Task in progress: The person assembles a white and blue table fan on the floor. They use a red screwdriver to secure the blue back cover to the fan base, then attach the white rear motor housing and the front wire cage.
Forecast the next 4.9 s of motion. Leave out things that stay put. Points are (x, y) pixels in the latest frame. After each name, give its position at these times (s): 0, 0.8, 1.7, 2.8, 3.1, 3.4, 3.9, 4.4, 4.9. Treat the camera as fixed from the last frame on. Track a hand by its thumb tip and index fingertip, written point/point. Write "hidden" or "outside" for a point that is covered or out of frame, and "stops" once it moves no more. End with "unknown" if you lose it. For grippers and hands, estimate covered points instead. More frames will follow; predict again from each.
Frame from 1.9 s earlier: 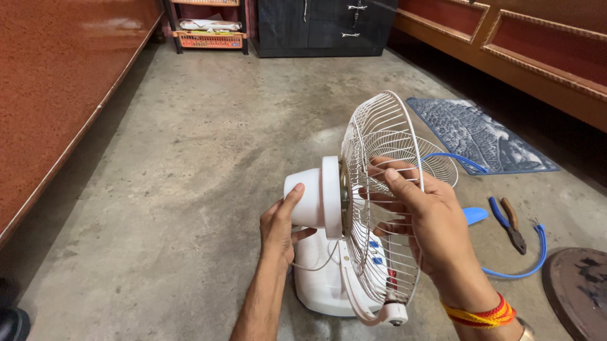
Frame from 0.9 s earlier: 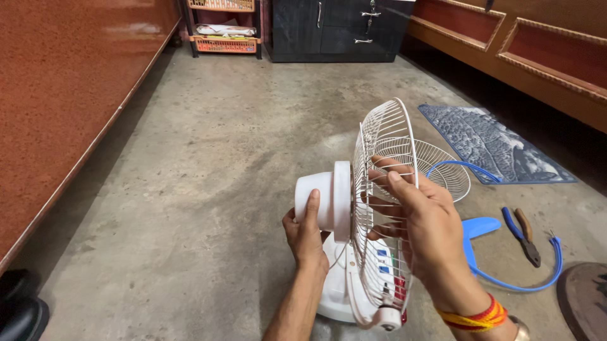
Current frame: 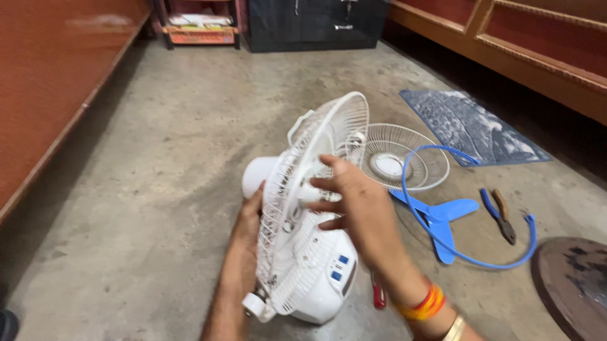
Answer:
red-handled screwdriver: (377, 290) (394, 228) (372, 260) (365, 256) (360, 271) (361, 262) (361, 264) (358, 267) (363, 258)
left hand: (266, 181)/(286, 177) (256, 183)/(267, 182) (264, 180)/(277, 176) (263, 179)/(262, 184) (268, 182)/(238, 187) (266, 181)/(252, 175) (267, 181)/(258, 177) (267, 181)/(264, 184) (267, 181)/(263, 183)
right hand: (344, 171)/(326, 164) (405, 252)/(406, 230) (391, 286)/(384, 261) (387, 276)/(378, 255) (372, 278)/(372, 266) (383, 282)/(381, 259) (383, 286)/(382, 259) (382, 282)/(384, 258) (389, 274)/(389, 251)

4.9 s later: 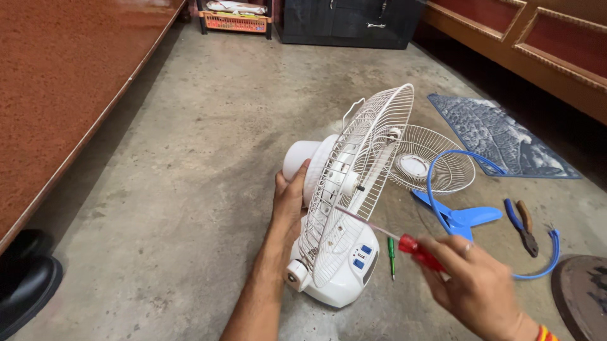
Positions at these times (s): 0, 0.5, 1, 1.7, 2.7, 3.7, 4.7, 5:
white table fan: (340, 200) (337, 197) (329, 197) (328, 195) (332, 193) (332, 191) stops
red-handled screwdriver: (401, 241) (388, 257) (426, 203) (419, 191) (416, 191) (419, 184) (414, 188) (420, 182)
left hand: (307, 163)/(299, 166) (304, 161)/(300, 162) (290, 161)/(292, 162) (292, 157)/(295, 158) (294, 157)/(300, 159) (299, 157)/(306, 160) (298, 159)/(308, 161) (303, 159)/(312, 161)
right hand: (420, 263)/(424, 239) (401, 272)/(397, 281) (440, 226)/(442, 201) (435, 211)/(432, 189) (425, 208)/(430, 190) (430, 202)/(430, 180) (423, 203)/(428, 187) (434, 199)/(440, 181)

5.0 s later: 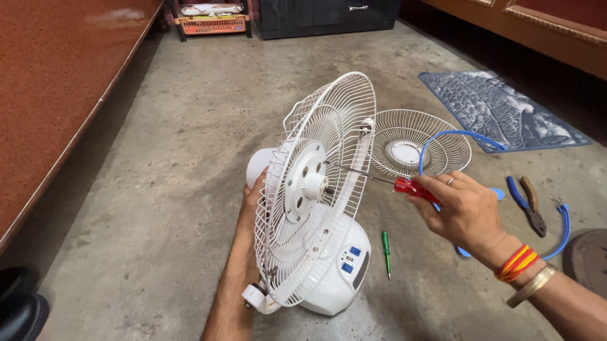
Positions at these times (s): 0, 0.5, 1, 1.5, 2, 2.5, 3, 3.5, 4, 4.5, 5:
white table fan: (310, 199) (309, 201) (306, 205) (311, 206) (307, 197) (303, 188) (300, 182) (304, 186) stops
red-handled screwdriver: (396, 184) (392, 191) (464, 240) (439, 240) (413, 240) (331, 239) (317, 233) (322, 229) (319, 227) (319, 226) (317, 233)
left hand: (268, 174)/(282, 172) (264, 173)/(272, 173) (230, 176)/(228, 182) (266, 305)/(248, 274) (257, 260)/(231, 242) (230, 207)/(161, 183) (221, 158)/(197, 112) (251, 184)/(232, 127) (240, 199)/(219, 157) (233, 202)/(223, 160) (237, 205)/(224, 162)
right hand: (413, 201)/(417, 181) (402, 204)/(405, 189) (439, 246)/(447, 244) (539, 250)/(537, 249) (395, 266)/(397, 254) (334, 264)/(342, 234) (330, 262)/(328, 228) (333, 253)/(327, 224) (330, 252)/(321, 225) (334, 248)/(332, 223) (328, 257)/(321, 231)

